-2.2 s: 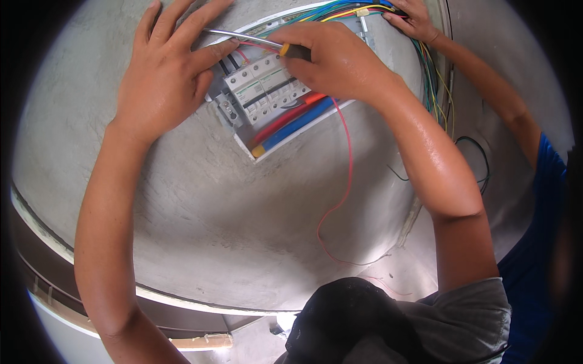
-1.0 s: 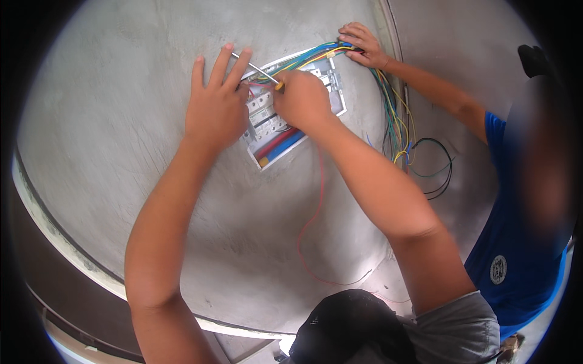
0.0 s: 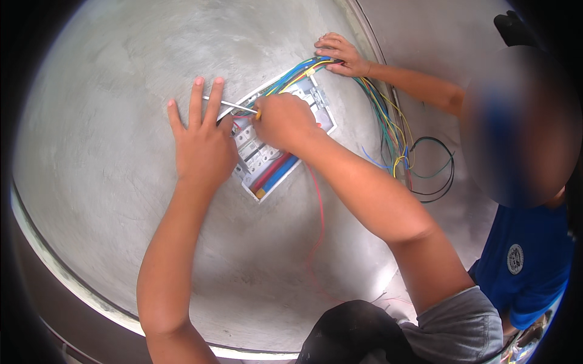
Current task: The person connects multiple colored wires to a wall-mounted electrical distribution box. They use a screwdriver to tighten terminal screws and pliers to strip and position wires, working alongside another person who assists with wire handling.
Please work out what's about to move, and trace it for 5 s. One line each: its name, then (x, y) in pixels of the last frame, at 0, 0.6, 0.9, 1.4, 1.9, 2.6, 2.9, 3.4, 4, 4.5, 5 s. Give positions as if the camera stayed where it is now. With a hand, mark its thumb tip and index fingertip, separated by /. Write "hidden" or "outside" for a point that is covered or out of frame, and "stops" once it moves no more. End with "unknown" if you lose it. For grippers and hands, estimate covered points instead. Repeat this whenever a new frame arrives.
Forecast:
yellow and black screwdriver: (258, 115) (246, 117) (256, 114) (255, 114) (253, 113) (266, 117) (362, 149) (382, 214) (360, 242) (361, 211) (282, 119)
long red wire: (322, 227) (308, 224) (304, 224) (310, 227) (307, 229) (309, 210) (312, 204) stops
left hand: (221, 137)/(228, 127) (221, 138)/(226, 124) (210, 132)/(220, 124) (205, 128)/(214, 117) (189, 129)/(200, 113) (231, 152)/(223, 137) (223, 158)/(214, 143) (209, 162)/(203, 143) (211, 160)/(208, 147) (214, 159)/(211, 144) (219, 149)/(221, 129)
right hand: (260, 122)/(266, 122) (251, 120)/(258, 117) (249, 119)/(257, 118) (252, 119)/(257, 118) (249, 116)/(253, 116) (250, 118)/(251, 113) (339, 146)/(332, 144) (366, 224)/(362, 224) (347, 253)/(343, 254) (350, 217)/(345, 217) (291, 126)/(295, 128)

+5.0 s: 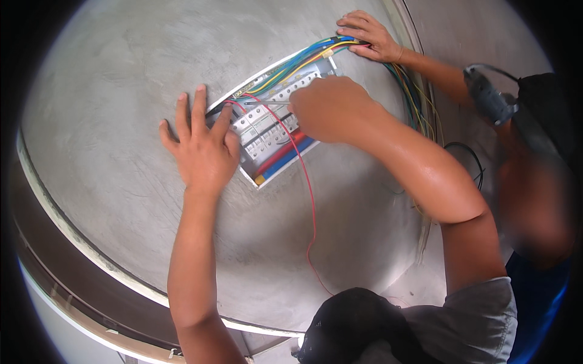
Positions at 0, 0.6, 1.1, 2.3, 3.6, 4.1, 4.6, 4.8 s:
yellow and black screwdriver: (291, 103) (281, 94) (284, 92) (295, 126) (245, 164) (235, 167) (238, 168) (269, 203)
left hand: (225, 131)/(228, 109) (227, 131)/(230, 107) (227, 129)/(226, 105) (227, 130)/(228, 106) (224, 128)/(226, 101) (213, 129)/(225, 102) (216, 131)/(226, 103) (211, 132)/(219, 104)
right hand: (300, 112)/(306, 113) (278, 105)/(302, 100) (282, 103)/(301, 98) (275, 127)/(299, 141) (239, 141)/(236, 161) (236, 136)/(226, 163) (236, 139)/(227, 164) (254, 173)/(258, 201)

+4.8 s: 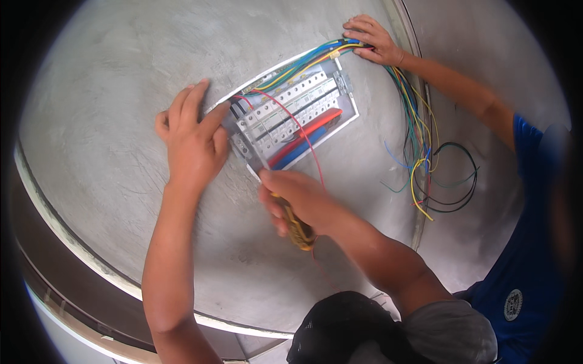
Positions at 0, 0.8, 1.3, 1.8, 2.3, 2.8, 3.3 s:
yellow and black screwdriver: (278, 200) (285, 103) (279, 99) (282, 92) (278, 91) (305, 100) (384, 157)
long red wire: (322, 180) (319, 199) (315, 204) (309, 208) (306, 204) (301, 205) (317, 195)
left hand: (217, 128)/(226, 99) (229, 98)/(222, 55) (235, 97)/(226, 53) (245, 109)/(234, 82) (283, 140)/(283, 142) (283, 144)/(277, 148) (287, 158)/(270, 144)
right hand: (264, 169)/(267, 198) (273, 106)/(274, 102) (271, 103)/(274, 104) (267, 100)/(273, 103) (265, 108)/(269, 105) (285, 109)/(281, 106) (365, 161)/(360, 165)

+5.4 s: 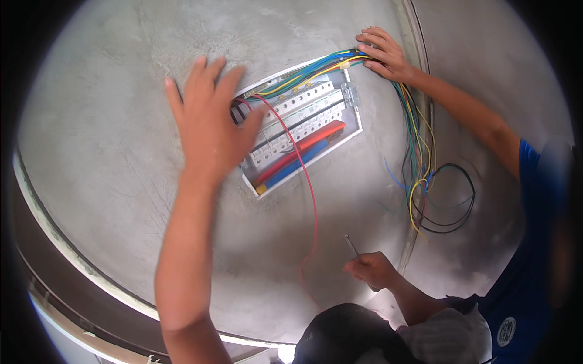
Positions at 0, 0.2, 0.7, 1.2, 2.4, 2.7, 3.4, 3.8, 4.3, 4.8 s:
yellow and black screwdriver: (360, 259) (365, 269) (358, 261) (348, 272) (345, 327) (318, 335) (296, 335) (347, 279) (363, 205) (347, 137)
left hand: (257, 113)/(241, 63) (278, 124)/(245, 78) (260, 128)/(228, 88) (272, 178)/(234, 134) (305, 347)/(306, 340) (336, 354)/(339, 347) (405, 360)/(408, 354) (303, 333)/(302, 331) (268, 195)/(268, 179) (277, 177)/(272, 166)
right hand: (346, 265)/(347, 270) (351, 271)/(351, 280) (340, 266)/(336, 272) (330, 273)/(330, 282) (337, 326)/(345, 330) (312, 332)/(324, 336) (296, 339)/(294, 335) (345, 274)/(331, 263) (359, 207)/(351, 187) (353, 144)/(337, 131)

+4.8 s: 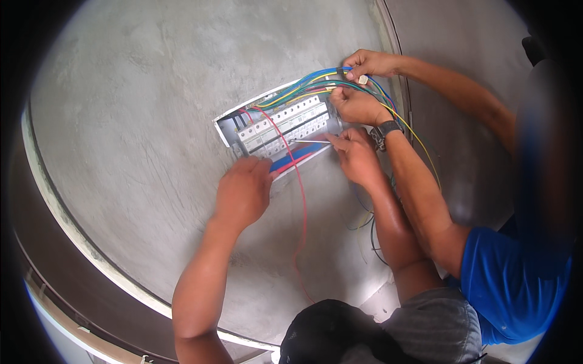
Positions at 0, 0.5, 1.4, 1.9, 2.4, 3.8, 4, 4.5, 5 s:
yellow and black screwdriver: (332, 142) (342, 144) (321, 147) (299, 152) (296, 146) stops
red and blue handled pliers: (293, 158) (290, 156) (287, 295) (279, 314) (302, 288) (316, 311) (313, 303) (322, 236) (279, 186)
long red wire: (304, 207) (304, 207) (304, 207) (304, 207) (304, 207) (310, 222) (307, 210) (299, 181) (298, 168)
left hand: (272, 175)/(268, 166) (270, 159)/(266, 152) (274, 310)/(261, 303) (268, 322)/(252, 319) (285, 286)/(270, 279) (234, 113)/(249, 109) (252, 108)/(266, 112) (261, 112)/(265, 115) (262, 112)/(265, 115)
right hand: (340, 150)/(326, 138) (345, 152)/(332, 139) (295, 162)/(282, 155) (294, 155)/(293, 153) (319, 266)/(319, 251) (309, 321)/(304, 309) (315, 316)/(309, 303) (317, 248)/(301, 240) (272, 185)/(260, 179)

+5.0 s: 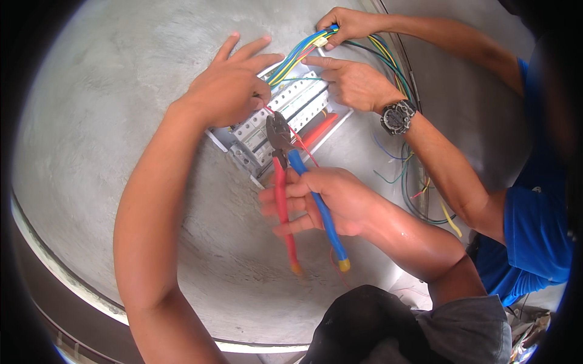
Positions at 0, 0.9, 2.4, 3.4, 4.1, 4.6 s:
red and blue handled pliers: (297, 185) (286, 164) (372, 233) (310, 154) (302, 152) (302, 152)
long red wire: (311, 157) (338, 240) (351, 283) hidden (259, 105) (251, 103)
left hand: (255, 102)/(259, 105) (263, 97)/(267, 101) (261, 96)/(265, 103) (255, 109)/(256, 109) (222, 109)/(246, 62) (222, 107)/(245, 57)
right hand: (290, 186)/(273, 181) (264, 140)/(264, 141) (351, 242)/(358, 236) (311, 164)/(296, 150) (278, 110)/(283, 109) (255, 109)/(262, 111)

